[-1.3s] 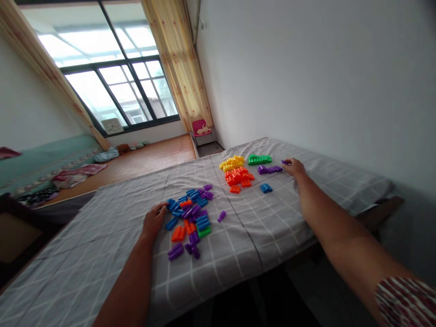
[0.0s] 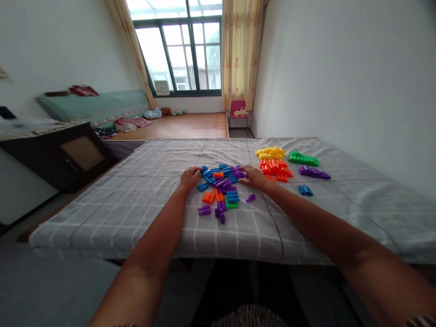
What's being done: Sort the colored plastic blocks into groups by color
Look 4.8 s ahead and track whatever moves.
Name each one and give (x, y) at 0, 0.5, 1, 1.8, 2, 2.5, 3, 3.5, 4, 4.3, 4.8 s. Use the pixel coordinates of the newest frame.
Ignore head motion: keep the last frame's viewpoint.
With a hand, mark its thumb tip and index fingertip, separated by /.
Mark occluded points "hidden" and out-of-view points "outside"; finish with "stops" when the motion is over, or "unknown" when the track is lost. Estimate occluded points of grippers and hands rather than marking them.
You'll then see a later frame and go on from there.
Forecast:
purple plastic block: (240, 174) (307, 151) (323, 173) stops
purple plastic block: hidden hidden hidden (233, 178) (233, 178) (237, 180) (293, 150) (330, 174) (334, 176) stops
right hand: (240, 180)/(238, 171) (300, 157)/(302, 153) (324, 167)/(325, 169) (309, 160)/(306, 157) (254, 173)/(250, 170) (238, 186)/(234, 179) (292, 153)/(293, 150) (332, 173)/(334, 174) (332, 162)/(329, 165) (308, 191)/(303, 183) (245, 196)/(242, 187)

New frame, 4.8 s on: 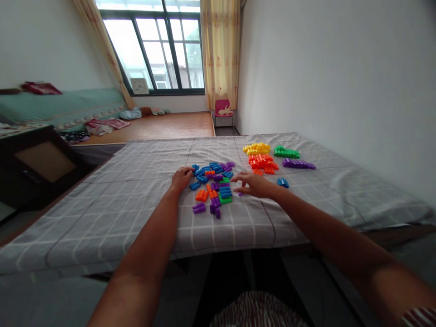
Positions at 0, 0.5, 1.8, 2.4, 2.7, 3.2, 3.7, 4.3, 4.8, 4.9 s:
blue plastic blocks: (225, 192) (273, 166) (292, 184) stops
purple plastic block: (216, 211) (216, 211) (216, 211) (218, 207) (219, 179) (218, 183) stops
green plastic block: (226, 200) (226, 200) (226, 200) (226, 200) (226, 200) (225, 197) (241, 185) (297, 152) stops
left hand: (191, 172)/(195, 170) (191, 172)/(195, 170) (190, 174)/(195, 170) (186, 180)/(189, 177) stops
right hand: (237, 190)/(234, 183) (271, 175)/(265, 162) (243, 190)/(236, 185) (220, 204)/(218, 201) (227, 179)/(227, 176) (221, 203)/(221, 196) (245, 188)/(240, 183) (297, 154)/(295, 149) unknown

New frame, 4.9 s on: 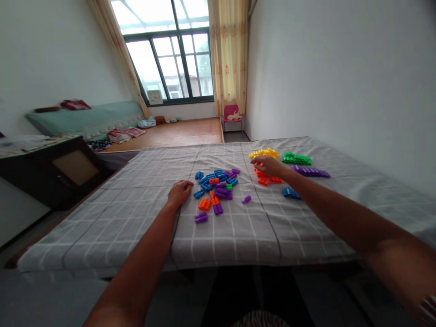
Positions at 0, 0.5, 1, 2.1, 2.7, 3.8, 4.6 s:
small green plastic block: (230, 187) (234, 188) (244, 188) (291, 152) hidden hidden hidden
blue plastic block: (233, 182) (233, 182) (233, 182) (233, 182) (232, 183) (311, 186) (312, 193)
right hand: (257, 166)/(253, 165) (236, 194)/(231, 186) (248, 190)/(243, 188) (283, 154)/(282, 152) (234, 187)/(232, 181) (314, 190)/(309, 183) (315, 200)/(306, 189)

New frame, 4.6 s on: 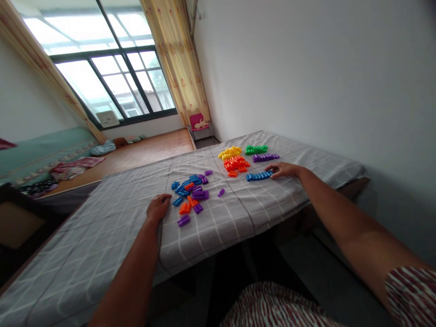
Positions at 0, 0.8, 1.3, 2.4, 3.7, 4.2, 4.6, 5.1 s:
blue plastic block: hidden (195, 179) hidden (211, 186) (249, 176) stops
blue plastic block: hidden hidden hidden (183, 196) (182, 196) (193, 184) (249, 165) (258, 174)
left hand: (167, 199)/(170, 197) (170, 192)/(173, 188) (170, 195)/(174, 191) stops
right hand: (271, 178)/(265, 172) (224, 180)/(220, 177) unknown

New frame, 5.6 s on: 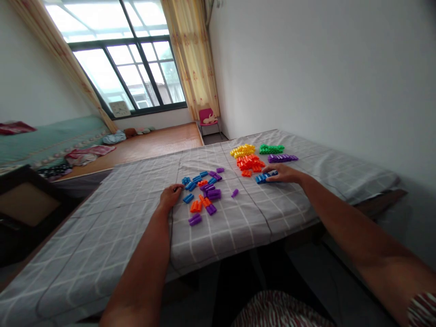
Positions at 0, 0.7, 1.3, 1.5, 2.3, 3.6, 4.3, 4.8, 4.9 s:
blue plastic block: (191, 185) (191, 185) (193, 182) (229, 167) (286, 175) (290, 176) (290, 176) hidden hidden
blue plastic block: (186, 181) (186, 181) (186, 181) (186, 181) (186, 181) (186, 185) (276, 155) (294, 173) (295, 174)
right hand: (267, 181)/(263, 174) (204, 182)/(203, 180) (197, 187)/(191, 183) (223, 173)/(221, 165) (289, 170)/(289, 172) (191, 184)/(182, 187) (276, 158)/(279, 156) (296, 172)/(300, 171) (297, 171)/(300, 171)

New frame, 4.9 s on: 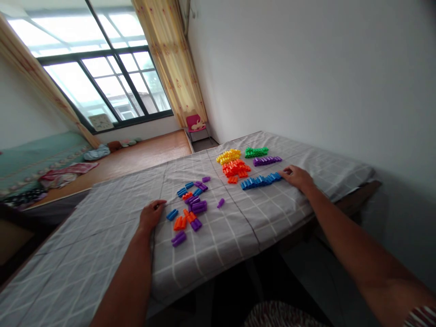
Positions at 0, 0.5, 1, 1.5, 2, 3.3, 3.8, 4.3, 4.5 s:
purple plastic block: (202, 206) (202, 206) (202, 206) (199, 208) (224, 201) hidden (283, 157) hidden hidden
small purple plastic peg block: (221, 203) (221, 203) (221, 203) (221, 203) (221, 203) (221, 203) (221, 203) (263, 154) (274, 160)
right hand: (280, 172)/(284, 172) (284, 171)/(286, 171) (290, 167)/(288, 164) (200, 216)/(193, 208) (227, 197)/(216, 194) unknown

